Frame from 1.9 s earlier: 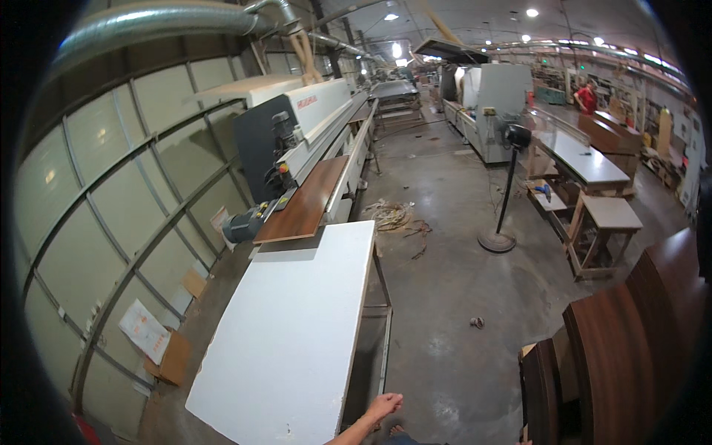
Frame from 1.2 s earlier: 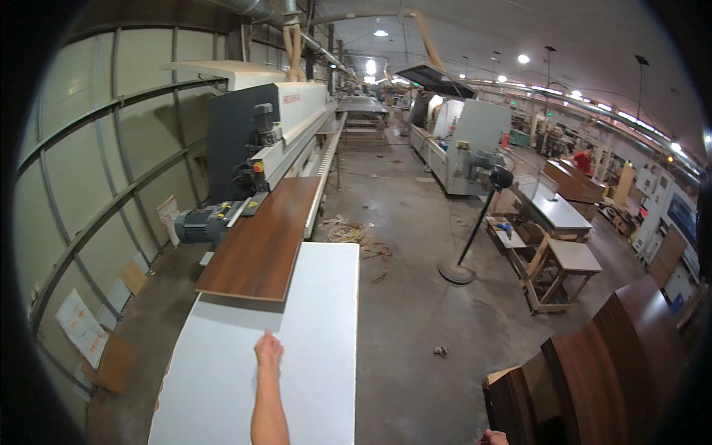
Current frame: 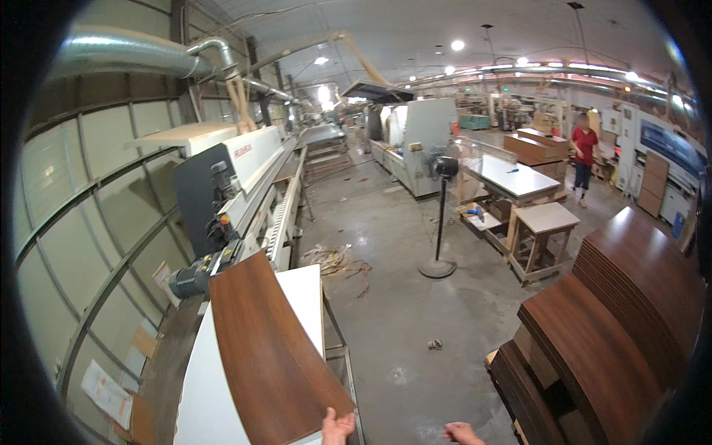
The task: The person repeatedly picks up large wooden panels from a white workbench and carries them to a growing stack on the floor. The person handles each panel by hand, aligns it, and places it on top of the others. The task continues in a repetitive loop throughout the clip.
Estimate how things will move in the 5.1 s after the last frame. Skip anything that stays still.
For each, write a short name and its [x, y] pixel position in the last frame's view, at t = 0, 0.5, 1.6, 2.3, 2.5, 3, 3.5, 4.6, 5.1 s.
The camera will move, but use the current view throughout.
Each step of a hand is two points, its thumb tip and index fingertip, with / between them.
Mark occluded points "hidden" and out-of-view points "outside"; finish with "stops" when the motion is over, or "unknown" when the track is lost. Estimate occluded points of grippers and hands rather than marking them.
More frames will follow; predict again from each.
dark brown wooden panel: [267, 345] [311, 390] [381, 391] [487, 374] [540, 368] [609, 359] [618, 344] [612, 323] [614, 327]
left hand: [328, 406]/[339, 406] [421, 414]/[434, 411] [385, 437]/[391, 435] [393, 399]/[398, 397] [455, 387]/[459, 383] [539, 370]/[539, 371] [555, 368]/[550, 376] [540, 309]/[526, 297] [542, 307]/[527, 303]
right hand: [446, 425]/[444, 429] [398, 440]/outside [544, 377]/[536, 386] [586, 443]/outside unknown

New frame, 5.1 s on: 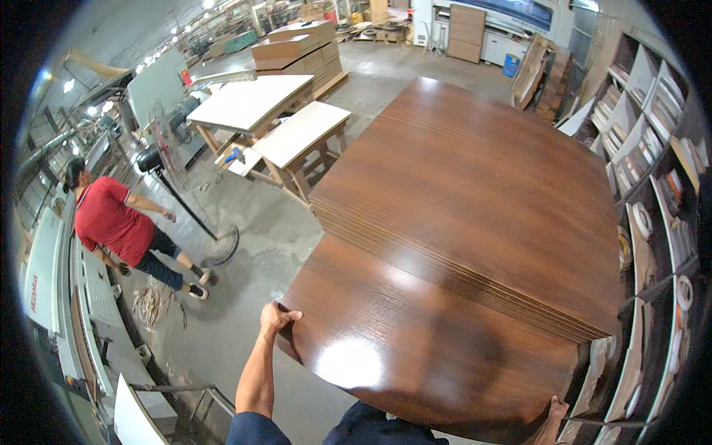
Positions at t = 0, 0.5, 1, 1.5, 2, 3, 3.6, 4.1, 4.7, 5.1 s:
dark brown wooden panel: [423, 345] [443, 339] [449, 387] outside stops
dark brown wooden panel: hidden hidden hidden [106, 412] [106, 412] outside outside outside outside outside
left hand: [301, 317]/[281, 313] [300, 317]/[280, 314] [307, 324]/[286, 312] outside/[357, 443] outside outside outside outside outside outside
right hand: [563, 400]/[568, 401] [551, 400]/[552, 402] [553, 393]/[548, 400] [456, 415]/[473, 401] [384, 435]/[384, 424] outside outside outside [287, 444]/[299, 439] outside

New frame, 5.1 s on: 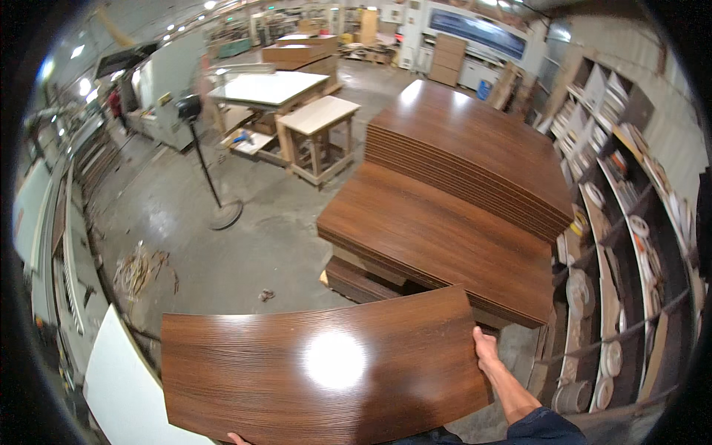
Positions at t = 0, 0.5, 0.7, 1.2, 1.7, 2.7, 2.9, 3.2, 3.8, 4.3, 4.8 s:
dark brown wooden panel: [323, 373] [438, 307] [446, 294] [453, 245] [448, 232] [443, 234] [443, 234] [444, 237] [448, 234] [442, 240] [442, 240]
left hand: [244, 436]/[239, 425] [324, 320]/[337, 318] [347, 302]/[356, 304] [382, 275]/[387, 284] [389, 258]/[388, 274] [344, 213]/[327, 212] [344, 214]/[328, 212] [332, 213]/[332, 211] [384, 223]/[367, 211] [441, 336]/[432, 320] [314, 407]/[305, 408]
right hand: [477, 328]/[469, 338] [556, 337]/[549, 347] [557, 338]/[553, 348] [557, 294]/[559, 298] [546, 292]/[552, 300] [550, 302]/[552, 308] [550, 306]/[553, 313] [550, 305]/[552, 311] [546, 291]/[554, 294] [467, 291]/[476, 273] [474, 290]/[488, 269]

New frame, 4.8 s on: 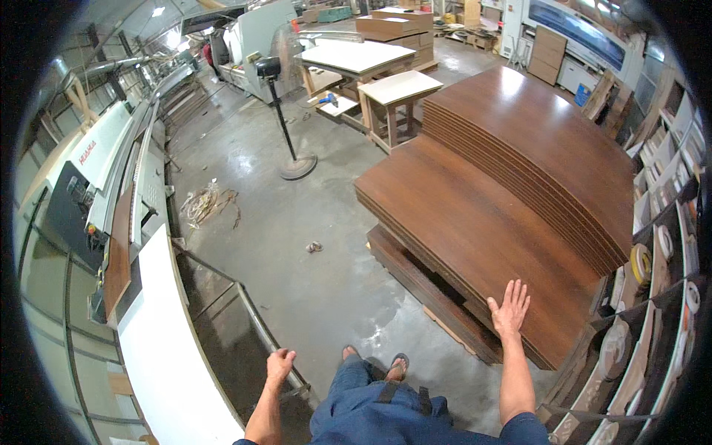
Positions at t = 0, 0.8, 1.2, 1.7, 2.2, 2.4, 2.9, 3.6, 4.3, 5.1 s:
dark brown wooden panel: [119, 250] [119, 250] [122, 301] [128, 314] [157, 351] [174, 352] [179, 355] [214, 356] [322, 326] [479, 270]
left hand: [294, 353]/[288, 351] [200, 381]/[184, 384] [139, 355]/[144, 349] [158, 359]/[161, 360] [235, 403]/[242, 398] [273, 403]/[286, 402] [234, 431]/[235, 428] [268, 426]/[248, 428] [221, 360]/[235, 359] [378, 253]/[384, 254]
right hand: [491, 300]/[515, 282] [462, 370]/[468, 373] [424, 377]/[425, 381] [431, 406]/[434, 410] [397, 371]/[400, 372] [357, 368]/[360, 367] [290, 395]/[287, 400] [313, 348]/[315, 357] [482, 303]/[477, 314] [584, 351]/[577, 363]

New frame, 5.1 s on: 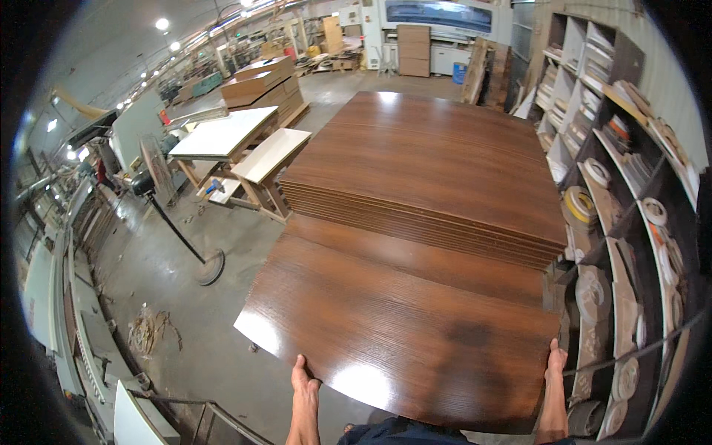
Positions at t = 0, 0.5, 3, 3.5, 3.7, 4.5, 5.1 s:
dark brown wooden panel: [400, 339] [404, 303] [387, 288] [387, 287] [386, 291] [365, 302] [365, 302]
left hand: [300, 356]/[307, 353] [319, 339]/[325, 346] [278, 271]/[267, 276] [278, 272]/[265, 276] [273, 276]/[256, 271] [270, 330]/[285, 334] outside
right hand: [556, 341]/[554, 355] [544, 320]/[549, 322] [561, 330]/[561, 336] [564, 329]/[564, 327] [557, 323]/[563, 326] [524, 364]/[537, 376] [418, 411]/[418, 415]

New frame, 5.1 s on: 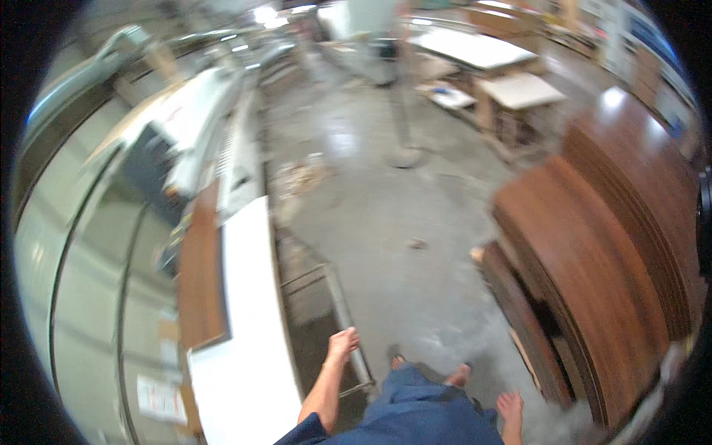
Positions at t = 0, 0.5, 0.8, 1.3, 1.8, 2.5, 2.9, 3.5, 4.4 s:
dark brown wooden panel: [201, 267] [179, 270] [181, 274] [226, 321] [271, 328] [399, 339] [537, 360] [591, 312] [621, 253]
left hand: [352, 329]/[355, 332] [230, 331]/[209, 324] [239, 334]/[217, 322] [339, 340]/[312, 328] [306, 380]/[286, 379] [303, 343]/[310, 336] [428, 293]/[438, 295] [490, 273]/[495, 272] [537, 257]/[526, 268]
right hand: [517, 388]/[508, 392] [466, 347]/[464, 351] [412, 335]/[413, 339] [342, 380]/[338, 375] [392, 337]/[390, 333] [573, 354]/[565, 357] outside [634, 401]/[628, 403] [646, 368]/[643, 377]

